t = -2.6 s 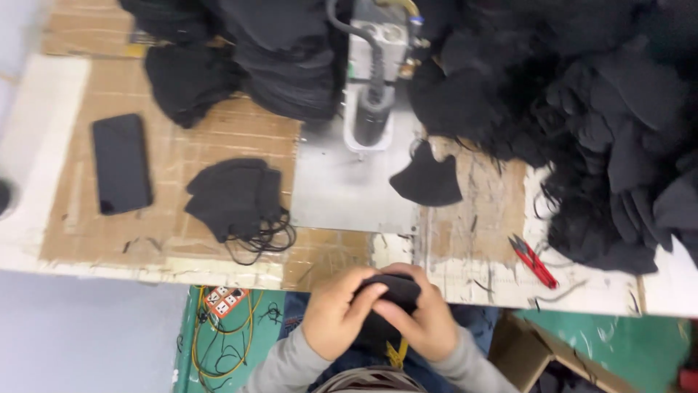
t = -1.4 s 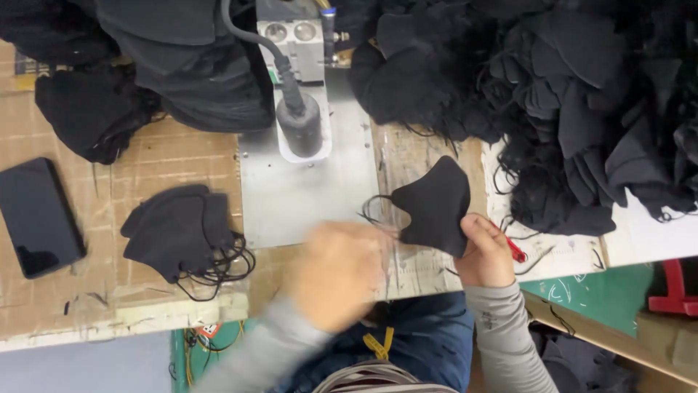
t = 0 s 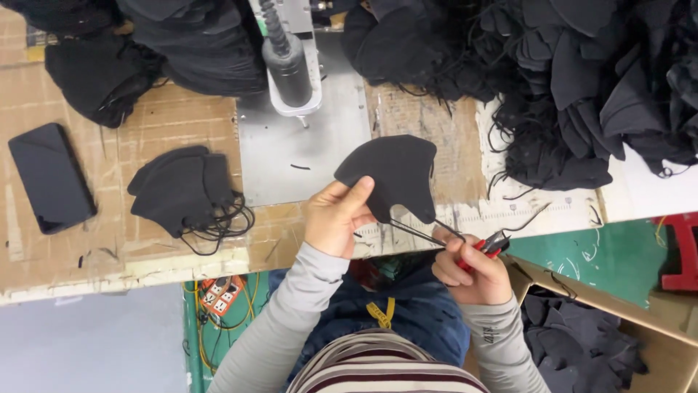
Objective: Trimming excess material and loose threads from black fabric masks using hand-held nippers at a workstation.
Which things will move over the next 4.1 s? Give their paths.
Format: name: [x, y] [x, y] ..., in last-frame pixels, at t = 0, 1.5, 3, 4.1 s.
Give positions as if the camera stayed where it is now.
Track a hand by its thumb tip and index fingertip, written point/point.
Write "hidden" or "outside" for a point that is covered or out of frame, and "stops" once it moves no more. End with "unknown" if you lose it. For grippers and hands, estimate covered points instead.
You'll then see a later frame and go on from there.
red thread nippers: [483, 250] [366, 212] [424, 222] hidden
black fabric mask: [393, 175] [287, 221] [322, 222] hidden
small stack of black masks: [183, 191] [183, 191] [183, 191] [161, 178]
left hand: [366, 183]/[371, 180] [314, 246]/[310, 238] [333, 253]/[301, 218] [259, 213]/[249, 199]
right hand: [469, 250]/[456, 249] [353, 231]/[350, 212] [392, 215]/[400, 222] unknown

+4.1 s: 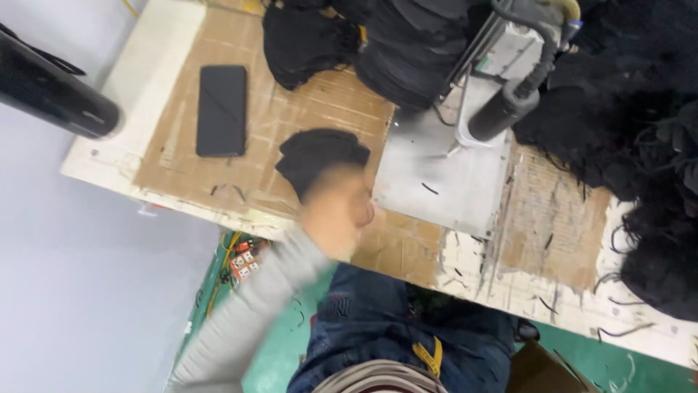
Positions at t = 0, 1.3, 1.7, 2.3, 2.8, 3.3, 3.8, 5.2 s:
thick stack of black masks: [308, 46] [319, 41] [325, 136] [368, 172] [374, 177] [366, 212] [367, 241] [377, 171]
left hand: [379, 225]/[377, 210] [308, 46]/[278, 40] [305, 147]/[298, 104] [361, 203]/[346, 116] [372, 198]/[364, 152] [347, 199]/[366, 166] [345, 227]/[371, 187] unknown

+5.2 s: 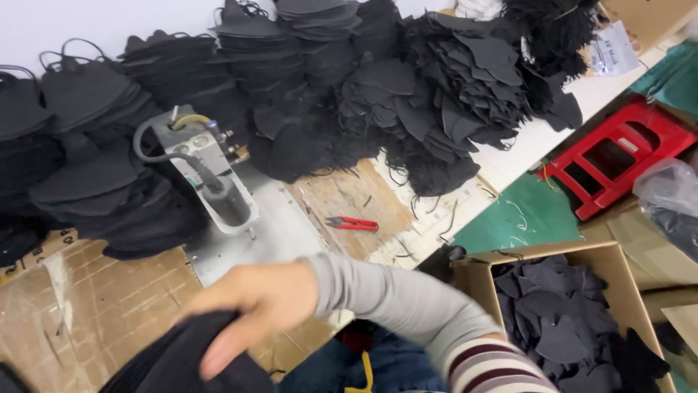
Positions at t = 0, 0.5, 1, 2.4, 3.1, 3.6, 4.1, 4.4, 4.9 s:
red thread nippers: [353, 224] [353, 224] [353, 224] [353, 224] [353, 224] [378, 230] [385, 141] [411, 121] [403, 131]
thick stack of black masks: [185, 360] [225, 346] [207, 386] outside hidden hidden hidden hidden hidden
loose bundle of black masks: hidden hidden hidden hidden hidden hidden [369, 127] [365, 124] [356, 137]
right hand: [212, 369]/[199, 341] [236, 343]/[224, 330] outside/[208, 356] unknown

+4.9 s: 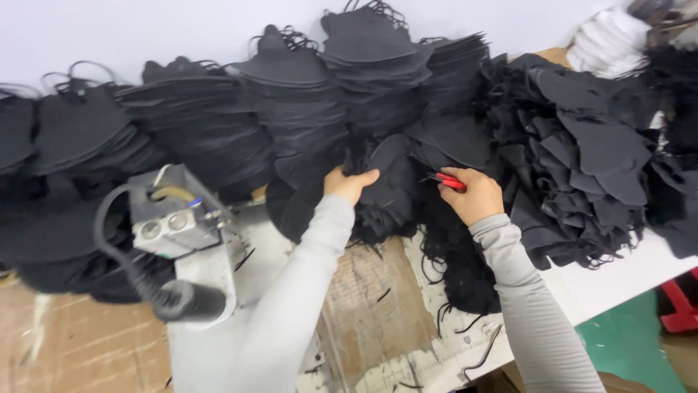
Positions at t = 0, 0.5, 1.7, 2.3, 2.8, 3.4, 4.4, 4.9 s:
red thread nippers: [449, 182] [468, 219] [461, 371] outside outside outside outside outside
loose bundle of black masks: [384, 188] [354, 250] [368, 292] stops
black fabric mask: hidden hidden [374, 296] [380, 358] outside outside outside [551, 375]
left hand: [375, 173]/[359, 168] [327, 256]/[325, 235] [353, 319]/[358, 306] [349, 385]/[349, 354] outside outside outside outside
right hand: [440, 188]/[444, 170] [445, 207]/[441, 198] [446, 356]/[437, 357] [420, 380]/[422, 383] [432, 389]/[431, 383] outside/[432, 392] outside outside

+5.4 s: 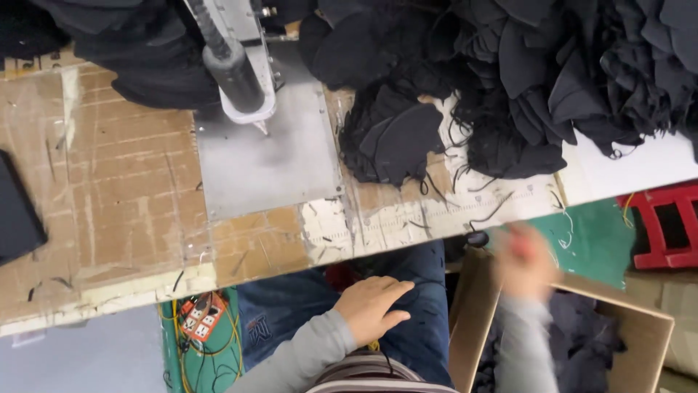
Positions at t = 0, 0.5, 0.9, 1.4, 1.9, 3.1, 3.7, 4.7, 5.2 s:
red thread nippers: [520, 249] [537, 184] [536, 190] [517, 223] [597, 269] [542, 258] outside [425, 178] [501, 202]
black fabric mask: hidden [501, 163] [483, 181] [464, 221] [541, 237] hidden hidden hidden hidden
black fabric mask: hidden hidden hidden hidden [436, 161] [489, 233] [674, 340] hidden hidden
black fabric mask: hidden hidden hidden hidden hidden hidden hidden [419, 143] [444, 168]
left hand: [403, 321]/[408, 286] [378, 266]/[381, 256] [445, 185]/[447, 163] [444, 239]/[443, 225] [413, 171]/[411, 138] [450, 266]/[442, 275] [480, 322]/[470, 340] [398, 209]/[399, 175] [440, 185]/[440, 151]
right hand: [506, 244]/[522, 233] [508, 173]/[506, 174] [521, 191]/[513, 180] [498, 222]/[506, 226] [566, 252]/[569, 267] [510, 248]/[514, 240] [597, 341]/[611, 341] [420, 178]/[430, 162] [494, 203]/[490, 196]

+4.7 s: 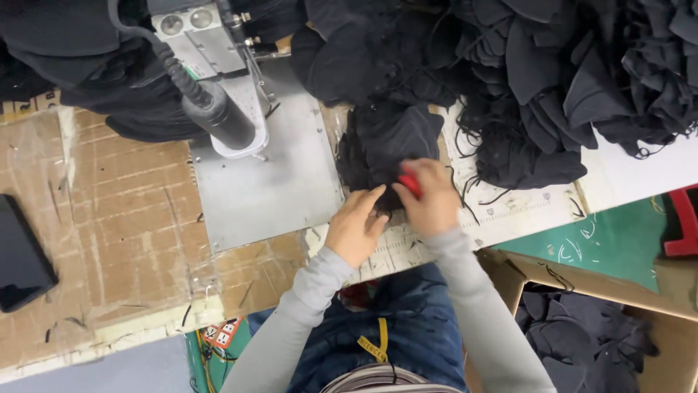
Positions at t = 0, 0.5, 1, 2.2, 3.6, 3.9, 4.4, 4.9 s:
red thread nippers: [409, 183] [495, 198] [557, 209] [539, 264] [495, 273] [506, 269] [311, 189] [265, 187]
black fabric mask: [398, 147] [427, 172] [458, 217] [445, 242] [458, 242] [464, 263] [315, 297] [353, 298]
left hand: [385, 220]/[381, 185] [424, 194]/[418, 158] [417, 205]/[414, 200] [433, 260]/[435, 252] [452, 288]/[441, 260] [435, 300]/[424, 272] [292, 299]/[290, 291] [330, 297]/[329, 285]
right hand: [404, 184]/[412, 166] [486, 200]/[481, 193] [552, 206]/[539, 207] [499, 252]/[504, 243] [469, 257]/[476, 256] [473, 265]/[477, 259] [320, 208]/[318, 182] [431, 182]/[462, 139]

